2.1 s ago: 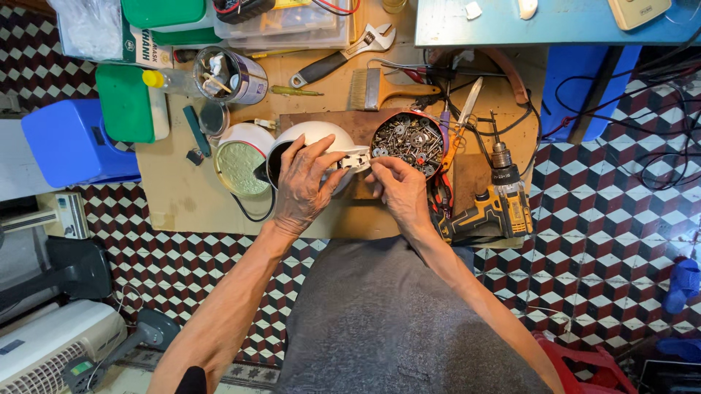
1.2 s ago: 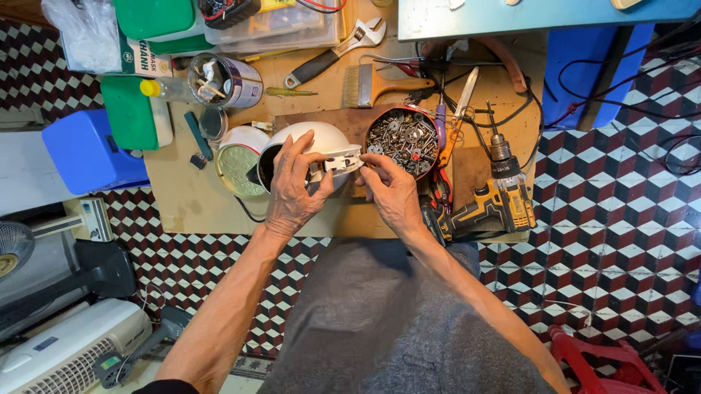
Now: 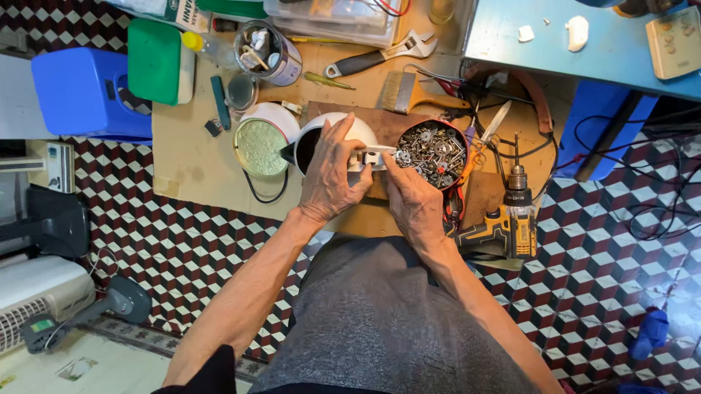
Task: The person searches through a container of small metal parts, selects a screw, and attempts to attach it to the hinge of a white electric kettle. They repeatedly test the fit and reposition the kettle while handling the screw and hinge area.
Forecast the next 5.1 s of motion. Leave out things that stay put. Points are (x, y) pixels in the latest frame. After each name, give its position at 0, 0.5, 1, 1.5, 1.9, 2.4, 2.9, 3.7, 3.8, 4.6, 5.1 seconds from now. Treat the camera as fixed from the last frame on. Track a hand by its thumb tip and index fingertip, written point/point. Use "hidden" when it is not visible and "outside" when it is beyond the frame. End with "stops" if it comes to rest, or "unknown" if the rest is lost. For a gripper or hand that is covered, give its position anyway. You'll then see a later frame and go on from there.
white electric kettle: (338, 148) (322, 155) (324, 159) (312, 162) (335, 152) (339, 152) (340, 159) (322, 168) (324, 166) (351, 136) (360, 148)
left hand: (370, 163)/(361, 139) (357, 180)/(342, 173) (349, 182)/(341, 175) (350, 184)/(327, 160) (375, 178)/(345, 151) (377, 177)/(347, 165) (351, 193)/(345, 175) (337, 198)/(333, 187) (333, 187)/(331, 175) (375, 156)/(359, 125) (388, 157)/(383, 124)
right hand: (390, 179)/(385, 153) (380, 179)/(378, 157) (387, 173)/(386, 158) (492, 97)/(491, 99) (566, 16)/(560, 21) (611, 35)/(592, 36) (441, 189)/(438, 180) (378, 198)/(383, 167) (367, 207)/(375, 167) (357, 172)/(361, 154) (408, 162)/(414, 120)

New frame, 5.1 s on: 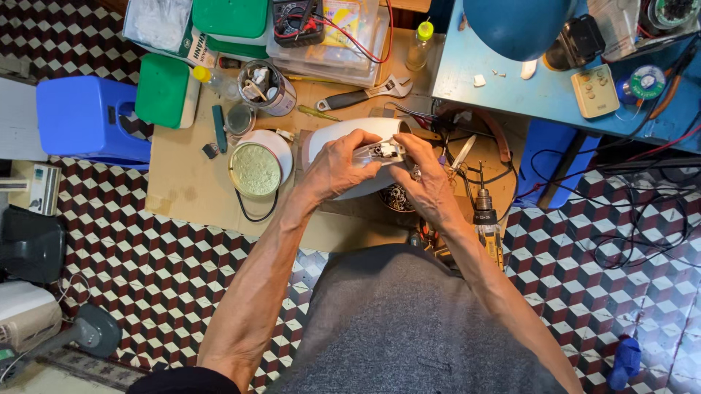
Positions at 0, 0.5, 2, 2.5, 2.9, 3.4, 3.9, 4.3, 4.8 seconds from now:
white electric kettle: (356, 156) (392, 162) (417, 155) stops
left hand: (379, 164)/(375, 139) (437, 178)/(441, 150) (428, 167)/(421, 153) (431, 158)/(425, 155) (429, 159)/(425, 153) (428, 159)/(425, 152) (428, 162)/(423, 159) (432, 165)/(428, 160) (435, 162)/(427, 159)
right hand: (395, 168)/(400, 134) (436, 183)/(447, 151) (457, 170)/(466, 141) (457, 168)/(467, 137) (457, 166)/(467, 137) (457, 167)/(467, 139) (473, 168)/(475, 137) (448, 159)/(470, 134) (451, 156)/(467, 137)

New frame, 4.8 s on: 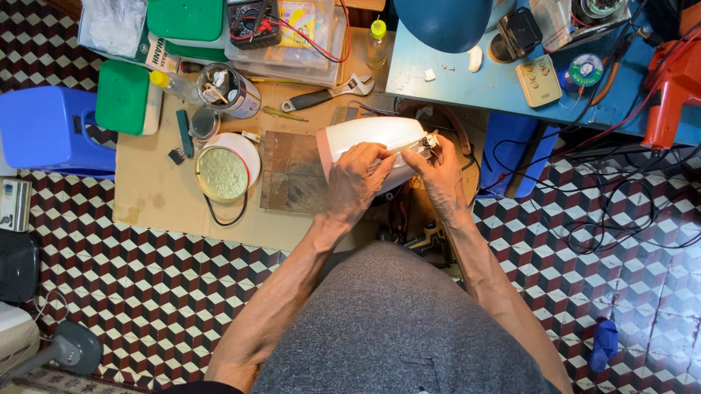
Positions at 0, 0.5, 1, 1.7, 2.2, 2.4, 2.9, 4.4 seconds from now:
white electric kettle: (372, 155) (376, 157) (372, 157) (370, 157) (368, 154) (369, 152) (368, 156) (317, 176)
left hand: (391, 161)/(384, 159) (341, 143)/(350, 133) (332, 173)/(329, 153) (342, 175)/(334, 156) (342, 175)/(331, 155) (367, 179)/(357, 156) (390, 171)/(389, 141) (317, 183)/(313, 204)
right hand: (408, 154)/(426, 135) (408, 153)/(432, 132) (411, 147)/(426, 131) (416, 143)/(424, 134) (416, 141)/(426, 132) (415, 141)/(425, 134) (434, 152)/(423, 147) (353, 176)/(351, 170)

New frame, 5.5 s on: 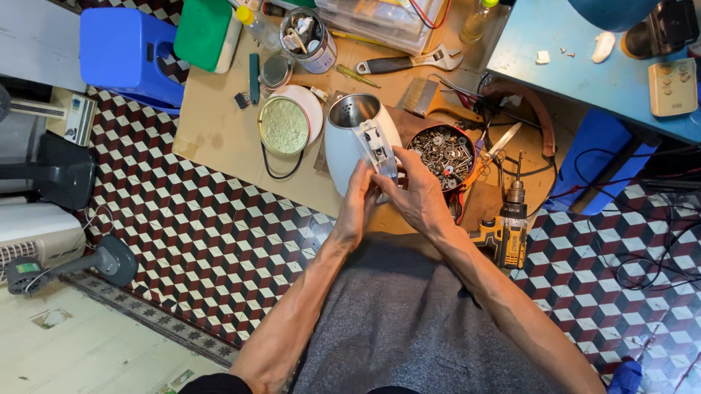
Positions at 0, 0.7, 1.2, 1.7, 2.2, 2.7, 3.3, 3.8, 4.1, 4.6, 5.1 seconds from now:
white electric kettle: (360, 144) (360, 150) (346, 146) (363, 136) (372, 133) (378, 132) stops
left hand: (358, 163)/(396, 163) (358, 172)/(376, 127) (346, 160)/(339, 135) (400, 154)/(401, 125) (395, 145)/(396, 127) (396, 147)/(396, 129) (395, 145)/(397, 127) (396, 145)/(397, 128) (396, 145)/(397, 128) (399, 144)/(399, 129) (394, 147)/(395, 129)
right hand: (378, 179)/(387, 147) (382, 186)/(375, 150) (374, 157)/(362, 129) (413, 158)/(414, 132) (410, 149)/(409, 147) (409, 148)/(407, 148) (408, 148)/(406, 146) (409, 147)/(406, 146) (411, 148)/(407, 144) (412, 146)/(407, 142) (400, 139)/(409, 136)

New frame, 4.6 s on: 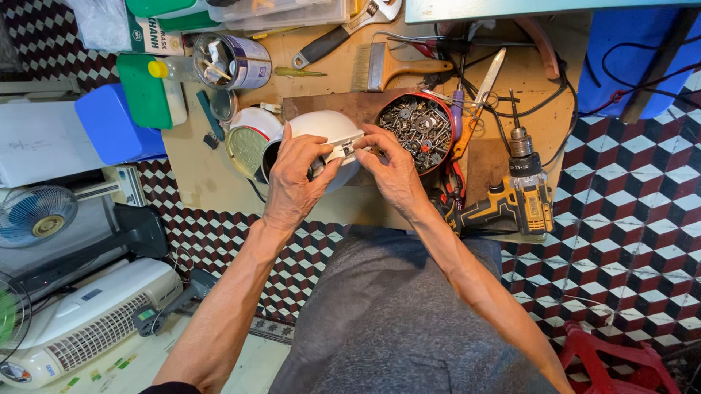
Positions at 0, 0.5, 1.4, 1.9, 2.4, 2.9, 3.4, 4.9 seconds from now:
white electric kettle: (314, 150) (313, 153) (302, 163) (297, 164) (293, 166) (296, 160) (301, 157) (288, 154)
left hand: (338, 163)/(329, 149) (335, 168)/(326, 150) (317, 181)/(299, 144) (317, 181)/(301, 149) (316, 174)/(307, 154) (318, 171)/(314, 152) stops
right hand: (360, 154)/(356, 148) (338, 155)/(358, 138) (336, 157)/(355, 134) (334, 158)/(355, 133) (331, 156)/(351, 134) (328, 158)/(352, 129) (423, 152)/(424, 144) (401, 136)/(403, 129)

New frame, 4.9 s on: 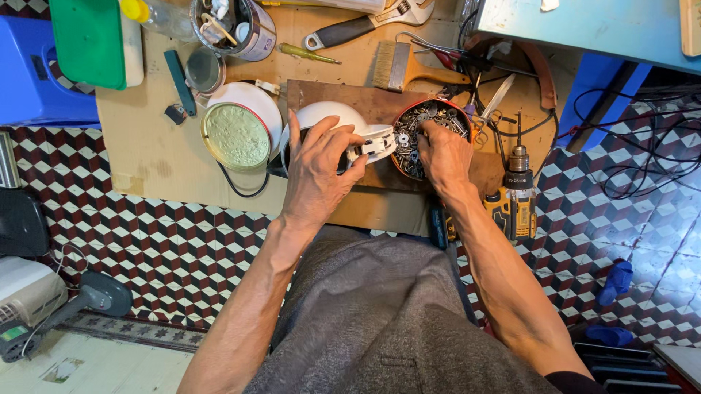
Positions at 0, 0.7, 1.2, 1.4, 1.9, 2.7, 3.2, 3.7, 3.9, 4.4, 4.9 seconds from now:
white electric kettle: (329, 142) (327, 140) (327, 141) (327, 141) (326, 141) (331, 141) (334, 146) (344, 156) (341, 156) stops
small silver screw: outside outside outside outside outside outside outside outside outside (529, 67) (481, 135)
thin metal screw: hidden hidden hidden hidden hidden (453, 131) hidden hidden hidden hidden (480, 156)
left hand: (364, 160)/(357, 143) (363, 159)/(355, 142) (361, 161)/(354, 146) (362, 160)/(355, 145) (361, 159)/(354, 143) (365, 154)/(358, 138) (370, 157)/(363, 136) (379, 166)/(374, 143) (376, 165)/(370, 145) (430, 189)/(426, 171) (475, 171)/(481, 154)
right hand: (421, 135)/(422, 129) (426, 137)/(425, 133) (426, 129)/(424, 118) (421, 128)/(422, 121) (440, 134)/(440, 133) (461, 134)/(445, 142) (452, 143)/(444, 145) (477, 149)/(469, 136) (523, 124)/(508, 125) outside (505, 146)/(500, 157)

